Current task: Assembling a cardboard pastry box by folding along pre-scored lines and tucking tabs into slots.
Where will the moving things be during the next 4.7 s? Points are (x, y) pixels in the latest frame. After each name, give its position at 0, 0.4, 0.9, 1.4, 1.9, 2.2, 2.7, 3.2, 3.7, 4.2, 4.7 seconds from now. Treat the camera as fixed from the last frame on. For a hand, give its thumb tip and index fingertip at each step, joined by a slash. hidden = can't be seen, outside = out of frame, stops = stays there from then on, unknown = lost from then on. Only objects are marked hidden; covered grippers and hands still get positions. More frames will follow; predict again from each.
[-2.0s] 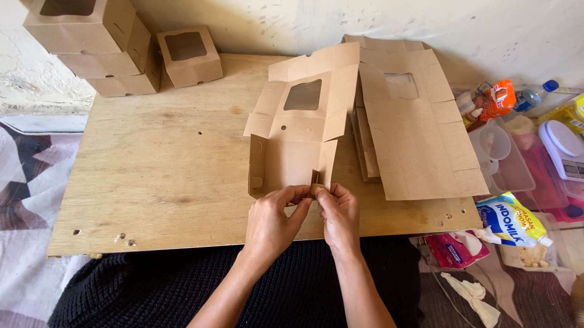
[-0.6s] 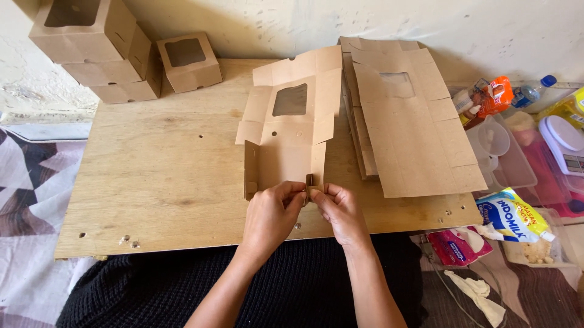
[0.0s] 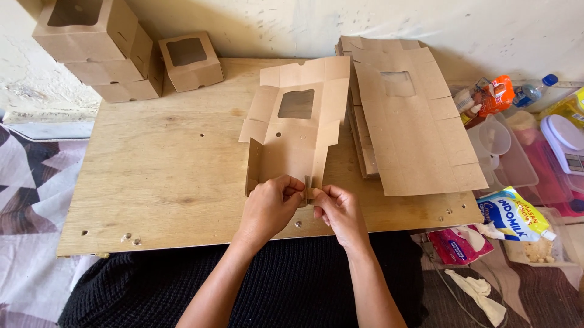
brown cardboard pastry box with window: (293, 133) (291, 134) (289, 135) (289, 147) (281, 142) (278, 143) (271, 147) stops
left hand: (297, 198)/(301, 194) (297, 202)/(300, 199) (299, 201)/(301, 200) (299, 206)/(299, 206) (304, 202)/(308, 199) (315, 205)/(312, 200) (312, 201)/(313, 189) (307, 191)/(314, 191) (236, 165)/(239, 164) (249, 174)/(244, 183) (248, 174)/(243, 184)
right hand: (313, 189)/(311, 198) (308, 195)/(308, 205) (306, 194)/(304, 201) (316, 199)/(312, 204) (321, 191)/(316, 197) (324, 190)/(319, 196) (312, 197)/(315, 194) (313, 195)/(324, 210) (310, 180)/(328, 198) (227, 139)/(232, 144) (208, 136)/(228, 145)

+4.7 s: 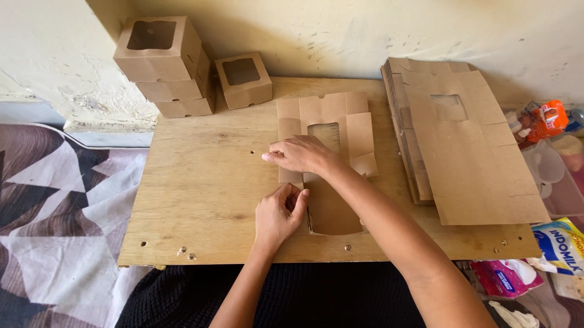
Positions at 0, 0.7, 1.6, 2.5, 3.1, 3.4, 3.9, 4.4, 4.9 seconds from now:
brown cardboard pastry box with window: (328, 164) (333, 167) (337, 176) (341, 180) (341, 183) (342, 182) (336, 178) stops
left hand: (306, 195)/(299, 203) (310, 201)/(302, 206) (309, 203)/(304, 209) (300, 200)/(306, 206) (306, 201)/(308, 208) (306, 197)/(306, 206) (301, 196)/(304, 206) (290, 194)/(298, 210) (291, 196)/(299, 205)
right hand: (268, 155)/(283, 164) (296, 163)/(305, 158) (318, 166)/(318, 160) (319, 204)/(319, 200) (318, 207)/(315, 201) (314, 208)/(311, 195) (316, 208)/(303, 191) (312, 198)/(306, 191) (312, 193)/(307, 187)

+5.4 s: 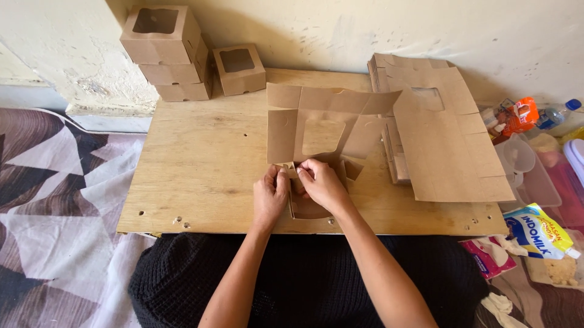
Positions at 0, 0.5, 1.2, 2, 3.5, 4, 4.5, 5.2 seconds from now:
brown cardboard pastry box with window: (321, 153) (321, 157) (322, 166) (316, 171) (302, 164) (301, 163) (299, 154) (289, 156)
left hand: (283, 170)/(290, 179) (279, 169)/(288, 177) (282, 175)/(288, 188) (288, 183)/(290, 191) (283, 190)/(286, 195) (281, 188)/(284, 197) (279, 179)/(287, 180) (326, 152)/(328, 154)
right hand: (298, 172)/(295, 171) (297, 167)/(293, 169) (301, 174)/(297, 177) (298, 183)/(295, 182) (299, 190)/(296, 187) (312, 172)/(311, 170) (336, 171)/(337, 169) (332, 178)/(331, 179)

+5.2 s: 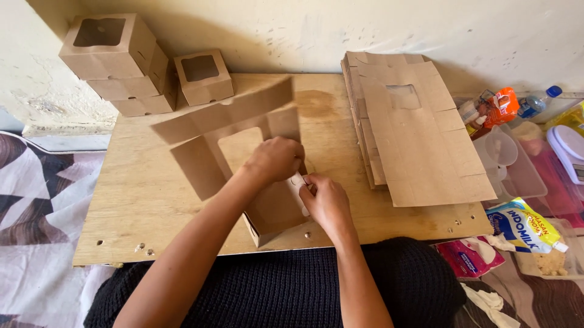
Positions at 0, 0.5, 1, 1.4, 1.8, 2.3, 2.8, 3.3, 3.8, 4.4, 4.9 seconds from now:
brown cardboard pastry box with window: (255, 169) (245, 171) (255, 174) (260, 184) (258, 183) (253, 180) (257, 179) (257, 179) stops
left hand: (295, 161)/(299, 162) (271, 171)/(272, 172) (271, 190)/(274, 171) (275, 195)/(275, 183) (276, 195)/(276, 180) (281, 192)/(280, 177) (285, 196)/(283, 185) (284, 197)/(284, 178) (283, 196)/(285, 177) (279, 180)/(287, 184) (279, 179)/(282, 184)
right hand: (301, 190)/(301, 190) (301, 189)/(302, 185) (294, 182)/(289, 183) (289, 183)/(287, 184) (282, 183)/(283, 185) (283, 180)/(287, 183) (282, 182)/(287, 185) (286, 181)/(291, 186) (287, 182)/(293, 189) (288, 180)/(291, 184) (287, 177)/(292, 181)

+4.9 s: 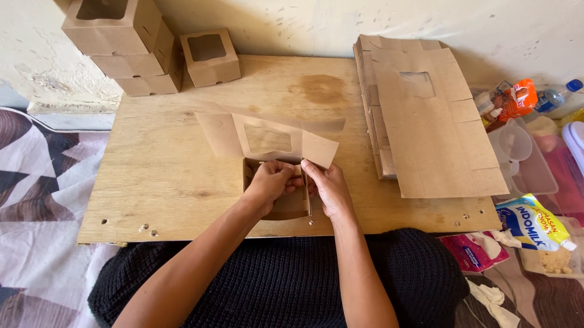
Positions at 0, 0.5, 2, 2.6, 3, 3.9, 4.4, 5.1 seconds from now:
brown cardboard pastry box with window: (273, 162) (271, 162) (292, 152) (291, 148) (297, 141) (288, 133) (291, 137) (282, 140)
left hand: (292, 167)/(294, 171) (296, 168)/(294, 169) (248, 137)/(224, 113) (245, 141)/(243, 141) (250, 146)/(253, 143) (272, 167)/(273, 165) (275, 170)/(272, 167) (276, 172)/(275, 172)
right hand: (301, 164)/(305, 168) (302, 166)/(304, 166) (336, 142)/(371, 127) (226, 124)/(223, 118) (269, 171)/(265, 156) (278, 166)/(275, 164) (278, 166)/(273, 160) (277, 167)/(273, 152)

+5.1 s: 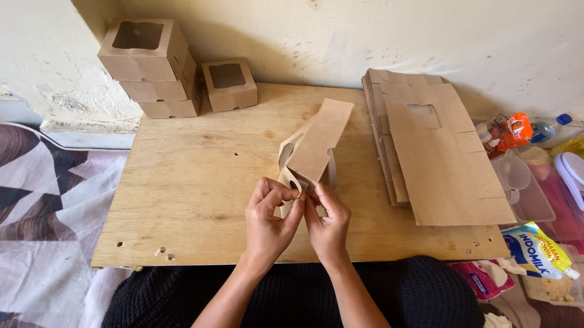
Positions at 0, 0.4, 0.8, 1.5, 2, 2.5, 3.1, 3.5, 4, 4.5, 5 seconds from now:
brown cardboard pastry box with window: (308, 166) (301, 164) (327, 169) (320, 168) (303, 163) (306, 164) (323, 176) (327, 179) (330, 184) (331, 185) (334, 191)
left hand: (301, 196)/(300, 196) (301, 194)/(300, 196) (294, 193)/(295, 182) (292, 194)/(295, 191) (294, 197)/(295, 200) (290, 198)/(290, 200) (292, 196)/(291, 192) (293, 191)/(297, 189) (299, 195)/(300, 187) (295, 195)/(300, 192) (287, 192)/(292, 191)
right hand: (301, 191)/(299, 177) (298, 192)/(294, 180) (300, 189)/(300, 177) (299, 193)/(303, 169) (297, 195)/(296, 171) (294, 195)/(290, 179) (302, 193)/(298, 199) (307, 191)/(305, 198) stops

